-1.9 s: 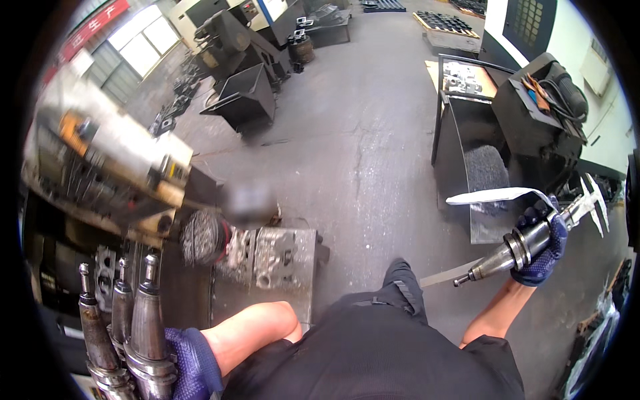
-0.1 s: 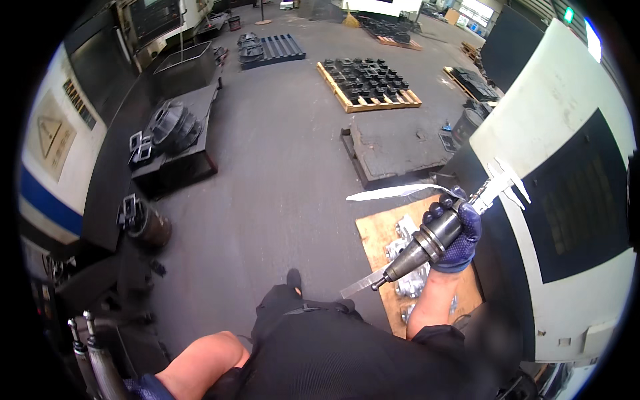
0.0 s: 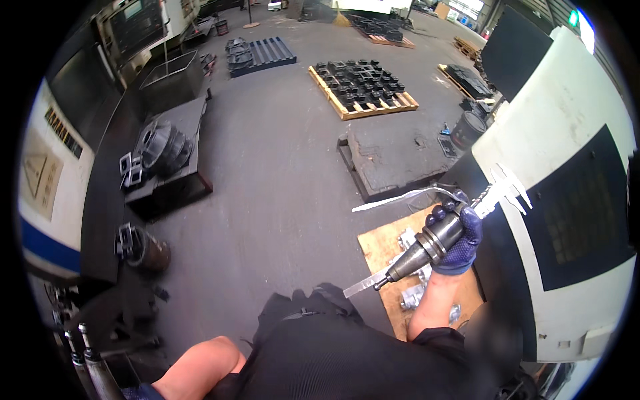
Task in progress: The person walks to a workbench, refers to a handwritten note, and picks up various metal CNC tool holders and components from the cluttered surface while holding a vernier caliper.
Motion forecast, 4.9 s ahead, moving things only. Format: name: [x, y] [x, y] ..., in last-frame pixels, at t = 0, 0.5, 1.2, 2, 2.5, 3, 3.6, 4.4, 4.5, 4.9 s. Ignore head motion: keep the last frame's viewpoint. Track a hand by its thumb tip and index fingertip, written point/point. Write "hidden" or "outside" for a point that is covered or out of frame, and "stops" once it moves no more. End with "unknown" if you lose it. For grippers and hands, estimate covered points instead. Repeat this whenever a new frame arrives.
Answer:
bunch of three steel CNC tool holders: hidden hidden [199, 7] [195, 3] [192, 1] [189, 1] outside [185, 2] [183, 3] [173, 3]
steel CNC tool holder with drill bit: [430, 243] [343, 73] [297, 30] [252, 12] [239, 9] [228, 6] [227, 4] [204, 5] [198, 6] [175, 9]
steel vernier caliper: [472, 210] [370, 52] [309, 18] [260, 3] [246, 1] [233, 0] outside [205, 0] [198, 2] [173, 6]
white handwritten paper note: [395, 200] [331, 62] [292, 29] [248, 13] [237, 9] [224, 8] [225, 5] [199, 7] [194, 8] [169, 12]
right hand: [467, 212]/[455, 195] [358, 54]/[357, 52] [307, 18]/[304, 20] [258, 3]/[257, 4] [244, 1]/[244, 2] [232, 0]/[232, 1] outside [204, 1]/[202, 2] [198, 2]/[196, 4] [174, 7]/[171, 9]

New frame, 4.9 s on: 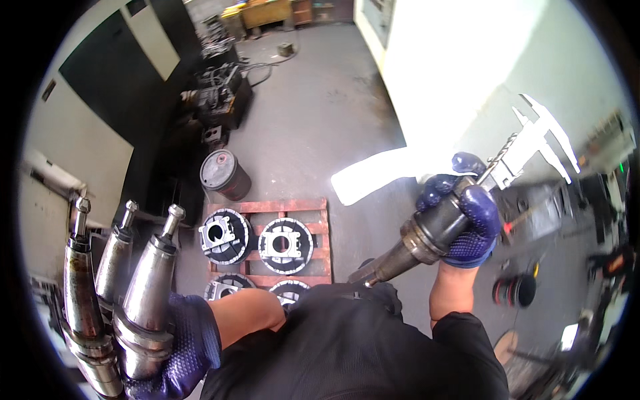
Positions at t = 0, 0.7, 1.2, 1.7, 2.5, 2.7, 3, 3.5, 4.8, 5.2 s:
bunch of three steel CNC tool holders: [115, 315] outside outside outside outside outside outside outside outside outside
steel CNC tool holder with drill bit: [425, 238] outside outside outside outside outside outside outside outside outside
steel vernier caliper: [495, 175] [344, 2] outside outside outside outside outside outside outside outside
white handwritten paper note: [378, 172] [311, 4] outside outside outside outside outside outside outside outside
left hand: [109, 293]/[129, 395] [239, 20]/[257, 1] outside outside outside outside outside outside outside outside
right hand: [471, 196]/[455, 159] [337, 9]/[328, 9] outside outside outside outside outside outside outside outside

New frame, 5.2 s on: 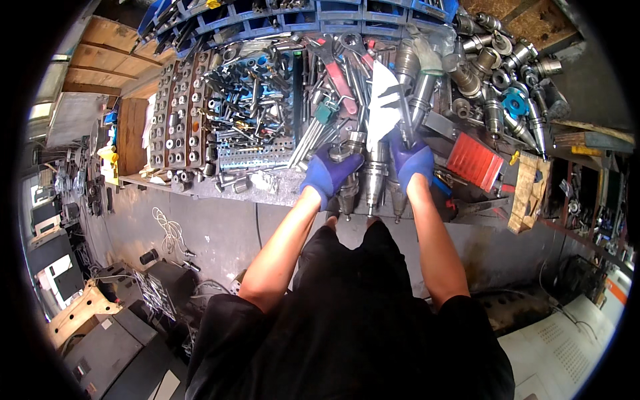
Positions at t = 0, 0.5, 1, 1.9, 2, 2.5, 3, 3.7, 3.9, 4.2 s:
steel CNC tool holder with drill bit: [398, 188] [404, 197] [373, 191] stops
steel vernier caliper: [407, 130] [418, 131] [454, 132] [473, 182] [473, 203] [472, 212] [476, 216] [256, 131] [275, 111] [290, 100]
white handwritten paper note: [382, 105] [383, 103] [409, 106] [412, 119] [411, 117] [412, 109] [455, 162] [161, 257] [159, 256] [164, 250]
left hand: [358, 153]/[338, 144] [345, 149]/[325, 138] [339, 160]/[324, 139] [412, 182]/[417, 181] [426, 165]/[427, 172] [423, 144]/[430, 151] [429, 192]/[421, 196] [182, 295]/[175, 278] [177, 289]/[171, 276] [188, 283]/[181, 275]
right hand: [394, 134]/[401, 134] [410, 137]/[417, 133] [444, 134]/[446, 132] [474, 191]/[476, 171] [480, 197]/[473, 183] [478, 204]/[465, 195] [477, 190]/[476, 173] [256, 147]/[259, 139] [262, 109]/[267, 96] [278, 101]/[286, 79]

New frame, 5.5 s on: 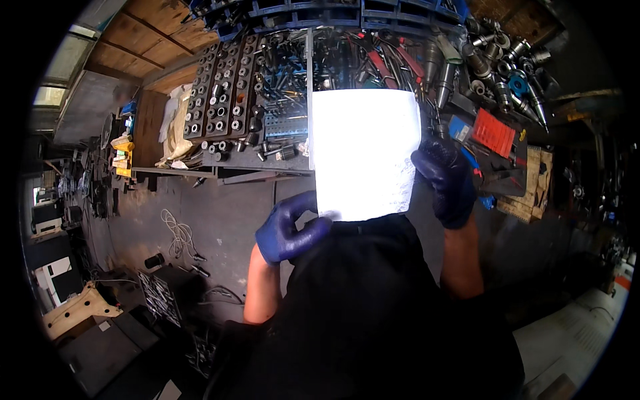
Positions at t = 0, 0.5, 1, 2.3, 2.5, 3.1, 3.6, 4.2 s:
white handwritten paper note: [364, 154] [363, 167] [363, 152] [346, 142] [342, 141] [347, 129] [346, 130] [351, 128]
left hand: [326, 219]/[334, 204] [320, 202]/[321, 205] [317, 196]/[319, 197] [309, 187]/[308, 185] [302, 189]/[306, 181] [308, 176]/[308, 175] [307, 177]/[307, 176] [312, 176]/[311, 171]
right hand: [421, 159]/[416, 145] [414, 157]/[413, 145] [409, 140]/[410, 130] [429, 123]/[420, 105] [458, 131]/[451, 118] [468, 180]/[462, 186] stops

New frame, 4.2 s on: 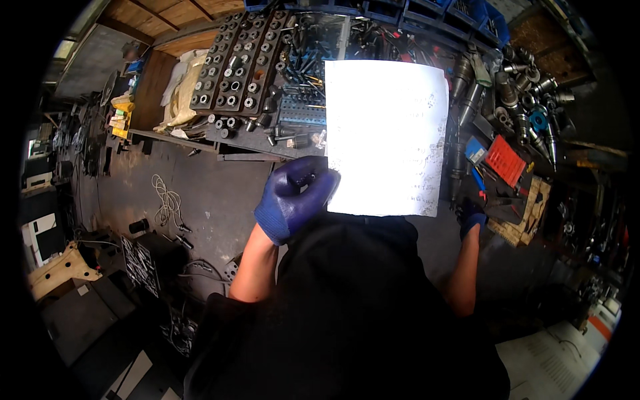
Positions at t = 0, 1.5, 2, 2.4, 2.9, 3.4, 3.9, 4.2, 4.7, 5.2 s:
white handwritten paper note: [385, 138] [392, 128] [389, 129] [389, 130] [366, 120] [312, 84] [371, 106] [416, 127] stops
left hand: [333, 178]/[332, 173] [336, 171]/[335, 163] [335, 171]/[333, 168] [335, 171]/[336, 168] [327, 150]/[327, 148] [272, 127]/[274, 127] [319, 139]/[320, 135] [380, 143]/[376, 139] [379, 148]/[375, 132] [261, 67]/[268, 61]
right hand: [467, 195]/[465, 201] [466, 196]/[464, 201] [465, 195]/[464, 200] [465, 196]/[464, 200] [463, 197]/[461, 199] [463, 199]/[459, 202] [462, 198]/[458, 202] [461, 197]/[457, 200] [462, 198]/[459, 203] [450, 241]/[446, 242]

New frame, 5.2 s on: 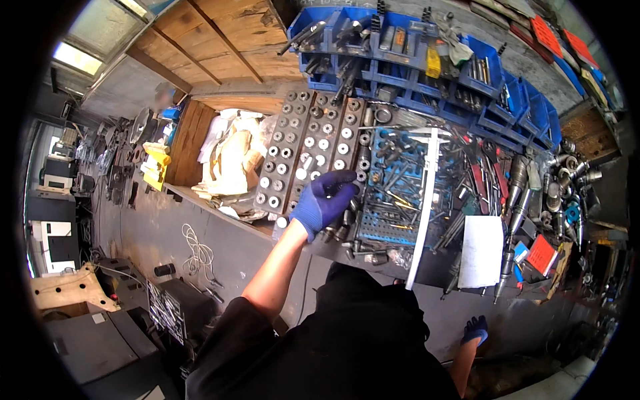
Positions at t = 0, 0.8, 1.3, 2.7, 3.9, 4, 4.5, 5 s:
steel boring bar with thick shank: [350, 35] [350, 35] [350, 35] [346, 44] [442, 314] [444, 317] [448, 303] [425, 229]
left hand: [351, 190]/[354, 179] [323, 111]/[329, 108] [312, 71]/[322, 71] [322, 43]/[329, 46] [426, 330]/[437, 328] [429, 332]/[438, 331] [422, 332]/[421, 331] [367, 250]/[376, 247]
right hand: [485, 315]/[480, 314] [452, 341]/[444, 339] [443, 342]/[437, 340] [478, 311]/[474, 306] [501, 318]/[497, 301] [502, 322]/[498, 304] [489, 300]/[489, 275] [421, 237]/[420, 224]

